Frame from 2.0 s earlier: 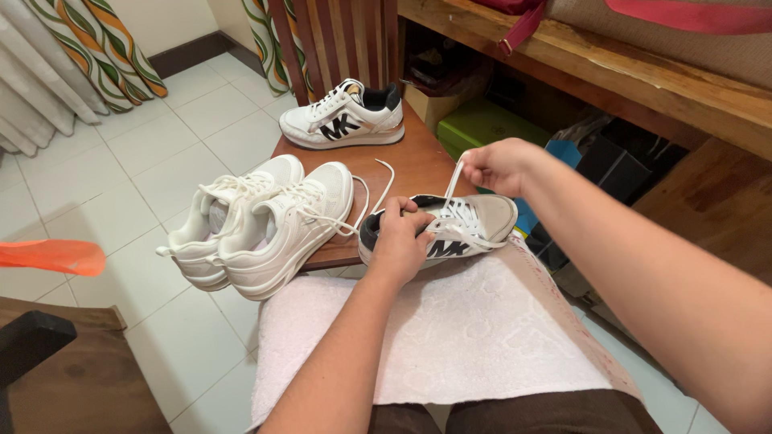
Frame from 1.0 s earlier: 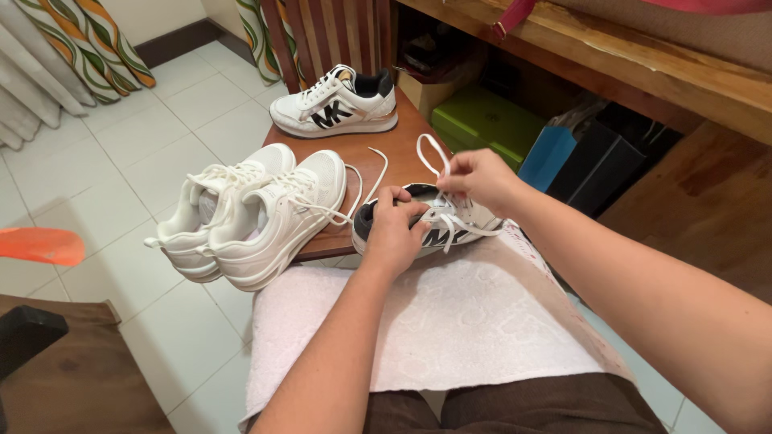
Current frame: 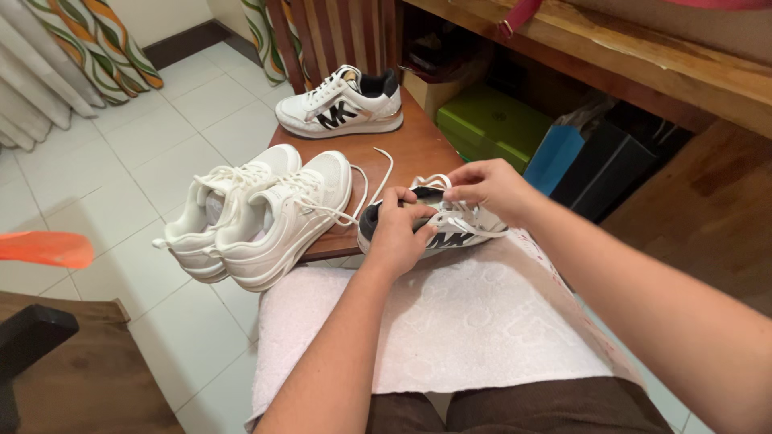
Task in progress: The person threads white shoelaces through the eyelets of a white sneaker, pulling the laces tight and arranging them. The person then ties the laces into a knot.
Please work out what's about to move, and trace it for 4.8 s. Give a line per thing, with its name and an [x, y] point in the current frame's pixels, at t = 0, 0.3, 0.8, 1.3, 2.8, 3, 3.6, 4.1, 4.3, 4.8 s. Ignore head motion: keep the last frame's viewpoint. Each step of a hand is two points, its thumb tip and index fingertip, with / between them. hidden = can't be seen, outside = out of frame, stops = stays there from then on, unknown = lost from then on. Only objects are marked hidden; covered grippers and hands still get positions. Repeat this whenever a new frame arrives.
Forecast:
white shoelace: [452, 207] [450, 202] [454, 188] [455, 186] [457, 208] [459, 209] [453, 205] [437, 192] [444, 204] [465, 213]
left hand: [436, 231]/[434, 215] [437, 232]/[435, 216] [437, 234]/[436, 218] [438, 231]/[435, 215] [428, 209]/[431, 189] [428, 211]/[431, 189] [425, 209]/[424, 186] stops
right hand: [448, 197]/[446, 186] [449, 184]/[453, 182] [455, 155]/[461, 157] [467, 139]/[473, 138] [462, 183]/[464, 192] [462, 205]/[463, 210] [463, 201]/[458, 224] [437, 198]/[449, 200] [439, 191]/[439, 193] [471, 201]/[473, 202]

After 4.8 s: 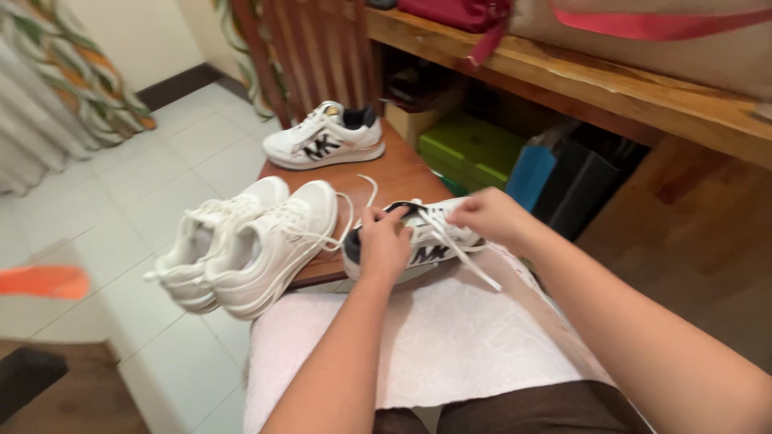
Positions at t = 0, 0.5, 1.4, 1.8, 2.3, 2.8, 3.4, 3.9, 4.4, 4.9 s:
white shoelace: [446, 234] [462, 254] [455, 255] [456, 256] [447, 242] [451, 247] [446, 239] [446, 236] [441, 233] [450, 252]
left hand: [410, 231]/[406, 209] [414, 235]/[410, 211] [416, 239]/[411, 214] [417, 239]/[410, 215] stops
right hand: [451, 222]/[454, 223] [479, 253]/[495, 258] [444, 223]/[440, 227] [449, 225]/[442, 228] [444, 201]/[445, 197] [432, 225]/[439, 230] [437, 216]/[437, 218] [439, 181]/[439, 185] [432, 158]/[433, 160] [437, 230]/[440, 228]

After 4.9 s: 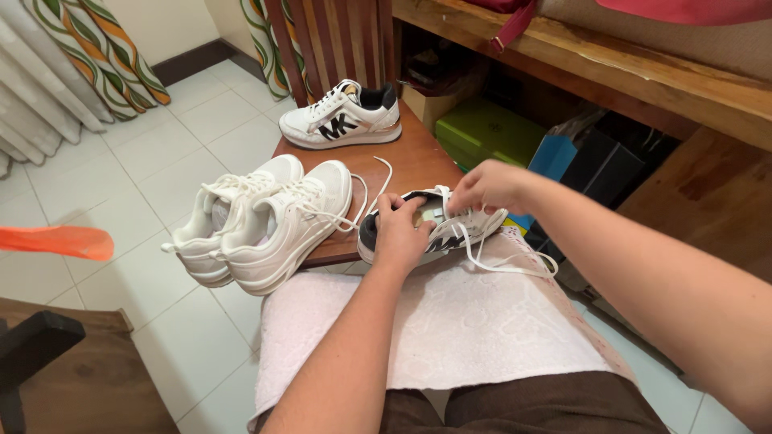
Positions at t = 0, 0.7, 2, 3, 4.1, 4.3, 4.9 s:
left hand: [433, 225]/[423, 200] [433, 222]/[420, 198] [434, 203]/[425, 194] [437, 214]/[421, 201] [428, 224]/[419, 205] [431, 223]/[421, 206] [433, 212]/[419, 194]
right hand: [451, 212]/[454, 210] [446, 196]/[450, 201] [455, 186]/[452, 180] [451, 198]/[447, 197] [451, 205]/[452, 197] [448, 206]/[450, 198] [444, 214]/[458, 214]

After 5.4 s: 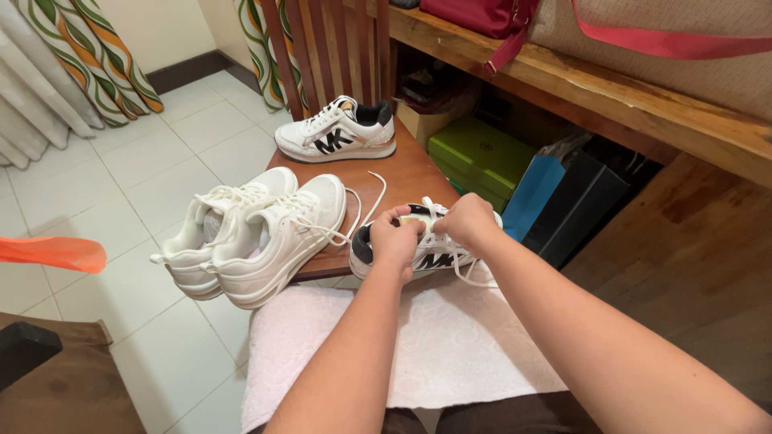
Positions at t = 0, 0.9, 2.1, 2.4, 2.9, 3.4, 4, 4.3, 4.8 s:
white shoelace: [449, 246] [455, 240] [456, 267] [457, 266] [461, 268] [464, 259] [472, 258] [474, 260] [460, 230]
left hand: [423, 225]/[410, 210] [413, 220]/[398, 207] [419, 225]/[402, 212] [419, 225]/[403, 213] [418, 223]/[402, 211] [419, 224]/[403, 211] [419, 226]/[403, 213] [417, 225]/[402, 213] [410, 215]/[400, 205]
right hand: [435, 232]/[448, 226] [473, 243]/[472, 252] [433, 233]/[440, 259] [437, 218]/[442, 241] [447, 251]/[450, 269] [444, 210]/[437, 228] [457, 225]/[457, 234] [457, 234]/[455, 244] [475, 185]/[466, 197]

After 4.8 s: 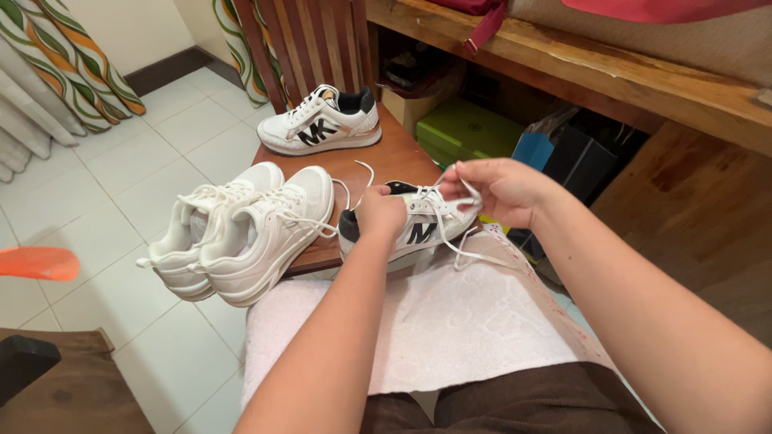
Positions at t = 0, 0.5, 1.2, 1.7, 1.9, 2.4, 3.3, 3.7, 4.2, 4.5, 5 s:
white shoelace: [446, 212] [441, 202] [433, 178] [446, 201] [448, 209] [443, 218] [448, 232] stops
left hand: [397, 200]/[387, 190] [444, 164]/[454, 178] [415, 144]/[425, 141] [435, 149]/[418, 144] [432, 180]/[409, 166] [422, 233]/[423, 215] [418, 241]/[431, 224] [420, 240]/[433, 222] [419, 240]/[435, 224] [417, 240]/[433, 223] [417, 235]/[430, 218]
right hand: [460, 165]/[450, 178] [453, 138]/[448, 141] [461, 108]/[447, 125] [430, 142]/[424, 157] [446, 161]/[442, 163] [441, 189]/[436, 185] [444, 208]/[435, 213] [440, 209]/[435, 212] [440, 213]/[440, 216] stops

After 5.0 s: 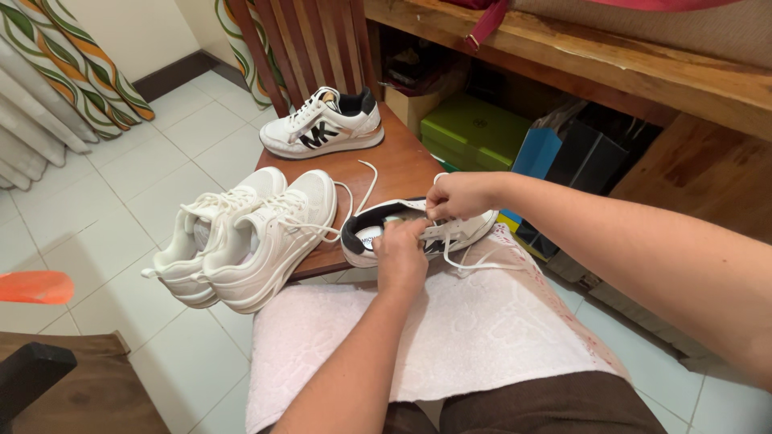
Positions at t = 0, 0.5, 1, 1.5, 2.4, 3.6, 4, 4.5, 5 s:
white shoelace: [448, 237] [446, 238] [446, 237] [439, 225] [429, 221] [440, 256] [446, 255] [442, 255] [439, 256]
left hand: [417, 244]/[429, 226] [424, 245]/[425, 231] [432, 240]/[424, 229] [427, 239]/[421, 222] [425, 228]/[410, 215] [418, 230]/[403, 221] [405, 206]/[399, 212] [405, 213]/[407, 206] [406, 204]/[403, 199]
right hand: [434, 218]/[442, 223] [427, 222]/[436, 224] [433, 223]/[439, 228] [440, 230]/[448, 226] [432, 226]/[431, 242] [446, 281]/[444, 290] [434, 219]/[429, 230] [443, 239]/[430, 237] [438, 249]/[426, 247]

